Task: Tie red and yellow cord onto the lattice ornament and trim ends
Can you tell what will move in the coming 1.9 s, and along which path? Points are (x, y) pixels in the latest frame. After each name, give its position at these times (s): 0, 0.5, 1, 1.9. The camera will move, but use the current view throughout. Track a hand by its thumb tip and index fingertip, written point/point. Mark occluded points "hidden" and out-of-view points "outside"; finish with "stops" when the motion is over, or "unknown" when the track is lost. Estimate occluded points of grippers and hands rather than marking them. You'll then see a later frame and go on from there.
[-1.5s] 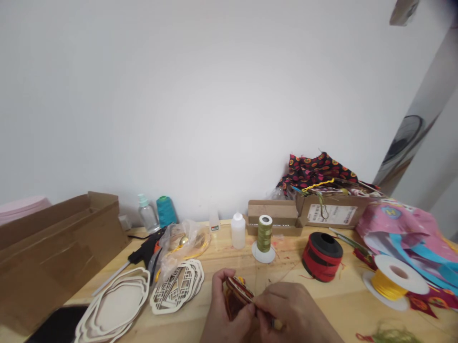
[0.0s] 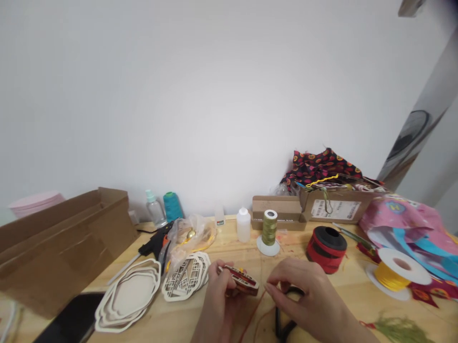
wooden lattice ornament with red fabric: (239, 279) (229, 277) (228, 277) (224, 272)
thin red cord: (252, 316) (247, 326) (251, 334) outside
left hand: (239, 284)/(230, 268) (223, 273)/(219, 275) (221, 274)/(218, 274) (216, 272)/(211, 272)
right hand: (271, 283)/(270, 292) (269, 314)/(260, 318) (263, 313)/(262, 318) outside/(249, 337)

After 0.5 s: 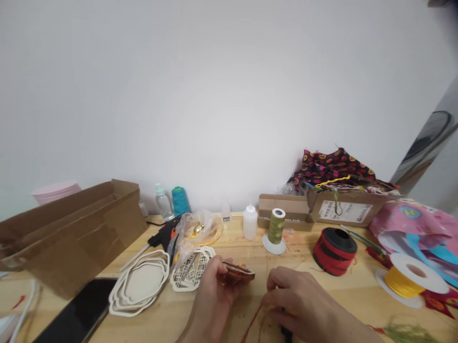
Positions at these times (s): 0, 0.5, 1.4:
thin red cord: (253, 319) (256, 328) (253, 337)
right hand: (275, 309)/(266, 313) (268, 308)/(267, 313) (253, 336)/(255, 330)

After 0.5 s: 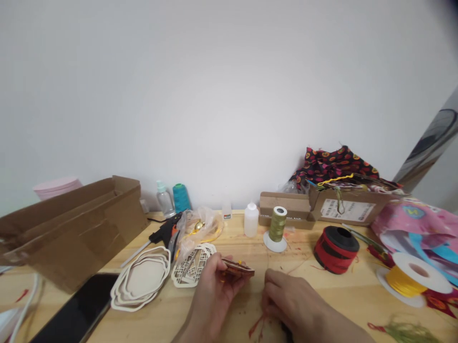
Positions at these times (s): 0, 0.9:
thin red cord: (257, 324) (254, 333)
right hand: (269, 305)/(268, 309) (254, 332)/(255, 326)

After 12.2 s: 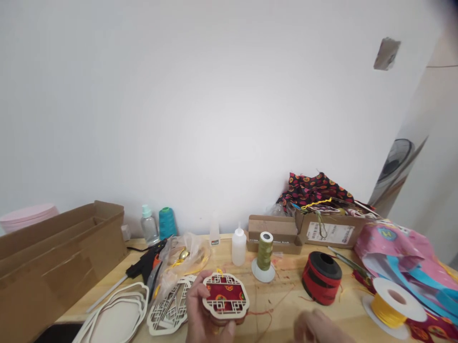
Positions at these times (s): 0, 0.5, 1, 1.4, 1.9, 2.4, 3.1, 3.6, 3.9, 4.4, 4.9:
wooden lattice ornament with red fabric: (225, 297) (224, 294) (228, 293) (247, 297) (253, 299) (253, 318) (246, 316) (253, 313) (246, 326) (244, 322) (244, 322)
thin red cord: (260, 313) (241, 327) (251, 324) hidden hidden hidden hidden hidden hidden hidden hidden
left hand: (227, 294)/(206, 295) (234, 306)/(209, 300) (243, 308)/(217, 303) (254, 327)/(235, 297) (254, 316)/(251, 315) (254, 328)/(252, 336) (239, 301)/(243, 285) (250, 318)/(252, 324) (247, 310)/(251, 317) (244, 303)/(251, 300) (242, 307)/(251, 296)

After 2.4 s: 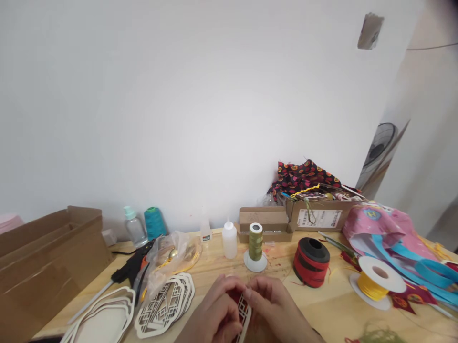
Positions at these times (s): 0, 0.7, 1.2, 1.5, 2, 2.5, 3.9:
wooden lattice ornament with red fabric: (242, 311) (237, 308) (243, 305) (236, 319) (234, 315) (234, 315) (225, 326)
left hand: (242, 321)/(241, 329) (229, 294)/(234, 278) (241, 310)/(242, 316) (236, 303)/(241, 310) (233, 297)/(240, 293) (231, 301)/(241, 288) (226, 340)/(238, 295)
right hand: (243, 286)/(247, 301) (249, 304)/(255, 328) (245, 302)/(252, 328) (248, 305)/(248, 326) (255, 304)/(257, 329) (251, 298)/(244, 313) (247, 300)/(247, 317)

